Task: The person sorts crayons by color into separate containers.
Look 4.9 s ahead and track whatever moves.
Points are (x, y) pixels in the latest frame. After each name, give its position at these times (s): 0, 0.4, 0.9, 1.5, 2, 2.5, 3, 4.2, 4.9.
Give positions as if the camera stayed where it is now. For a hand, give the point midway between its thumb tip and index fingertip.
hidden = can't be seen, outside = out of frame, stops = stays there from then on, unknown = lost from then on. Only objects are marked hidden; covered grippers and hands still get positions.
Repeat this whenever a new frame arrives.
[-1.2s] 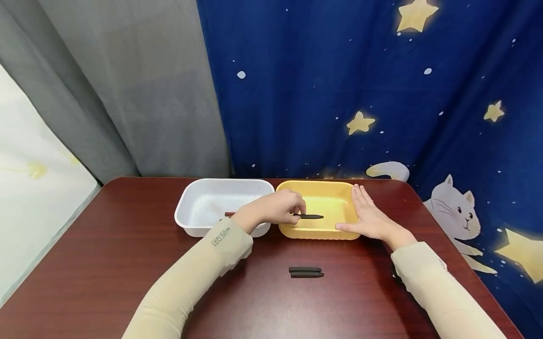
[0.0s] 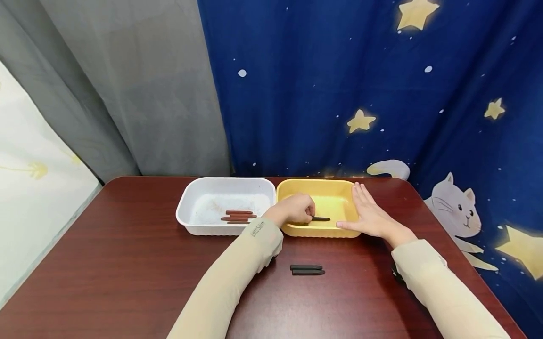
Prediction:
black crayon: (306, 266) (306, 266) (306, 266) (306, 266) (307, 268) (308, 266) (312, 250) (315, 210) (310, 216)
left hand: (306, 219) (312, 214) (314, 242) (307, 269) (305, 270) (305, 267) (310, 253) (312, 212) (307, 214)

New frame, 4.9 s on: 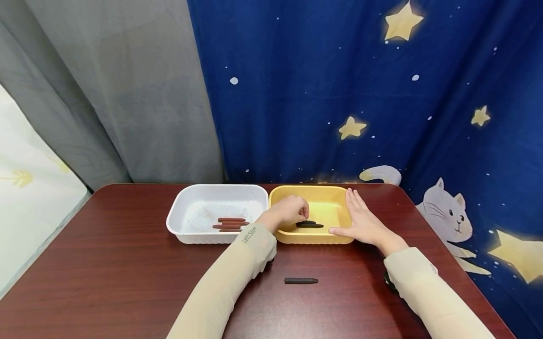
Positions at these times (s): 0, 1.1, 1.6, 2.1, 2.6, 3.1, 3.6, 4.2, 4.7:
black crayon: (301, 281) (301, 281) (301, 281) (301, 280) (302, 279) (306, 270) (305, 252) (307, 234) (308, 222)
left hand: (301, 220) (306, 241) (301, 271) (299, 287) (294, 282) (300, 276) (300, 256) (303, 236) (303, 223)

